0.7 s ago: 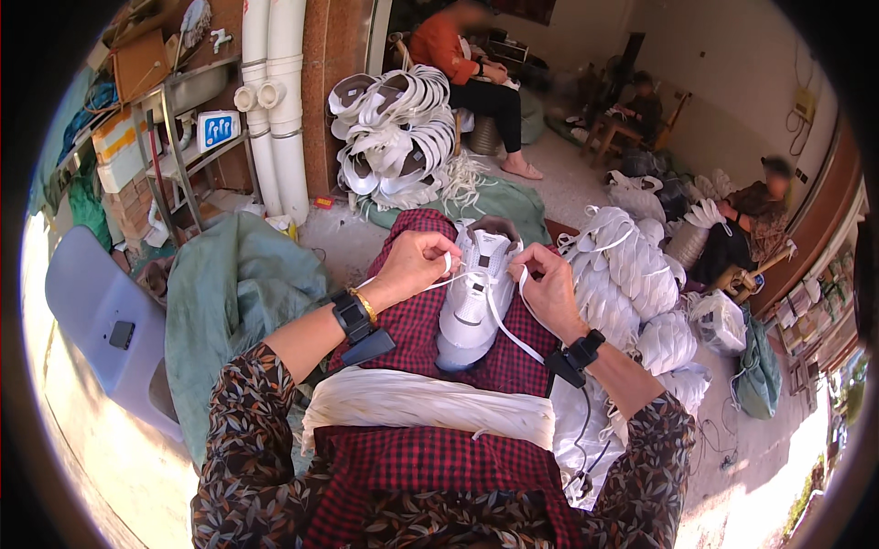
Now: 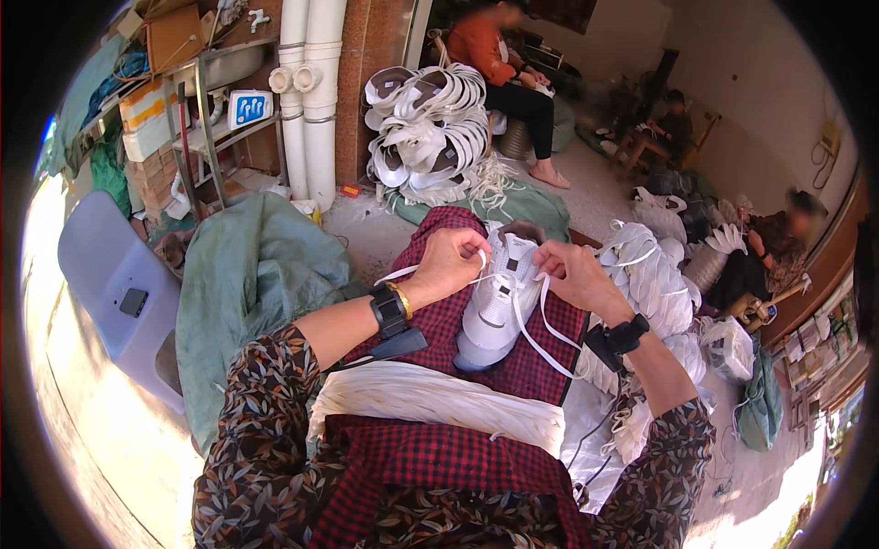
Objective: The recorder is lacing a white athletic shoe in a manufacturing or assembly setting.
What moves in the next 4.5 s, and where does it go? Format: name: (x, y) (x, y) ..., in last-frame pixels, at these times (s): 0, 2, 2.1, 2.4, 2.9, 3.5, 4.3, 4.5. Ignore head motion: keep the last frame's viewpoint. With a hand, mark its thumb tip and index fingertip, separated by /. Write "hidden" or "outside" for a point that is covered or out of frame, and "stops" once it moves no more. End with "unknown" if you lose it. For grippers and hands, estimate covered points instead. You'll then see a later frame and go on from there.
left hand: (482, 256)/(486, 254) (574, 254)/(565, 257) (572, 249)/(565, 256) (502, 245)/(499, 248) (497, 264)/(495, 262) (497, 262)/(494, 262) (505, 257)/(514, 223) (507, 268)/(528, 219)
right hand: (549, 277)/(544, 263) (595, 245)/(608, 238) (590, 244)/(602, 237) (523, 248)/(524, 233) (517, 236)/(510, 238) (516, 234)/(511, 239) (520, 245)/(519, 243) (536, 261)/(544, 233)

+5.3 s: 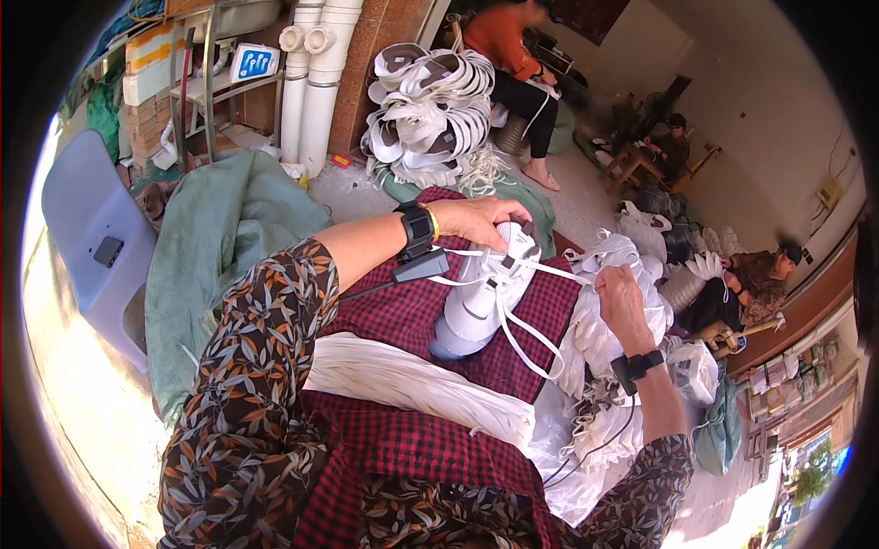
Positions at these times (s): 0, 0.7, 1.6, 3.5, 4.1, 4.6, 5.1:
left hand: (505, 252)/(528, 224) (500, 271)/(506, 270) (499, 267)/(500, 267) (513, 245)/(522, 238) (495, 258)/(520, 245) (486, 259)/(510, 238) (488, 260)/(509, 239)
right hand: (601, 284)/(601, 280) (533, 282)/(532, 282) (522, 292)/(530, 266) (521, 268)/(522, 265) (523, 269)/(523, 265) (511, 268)/(509, 264) (510, 265)/(515, 260)

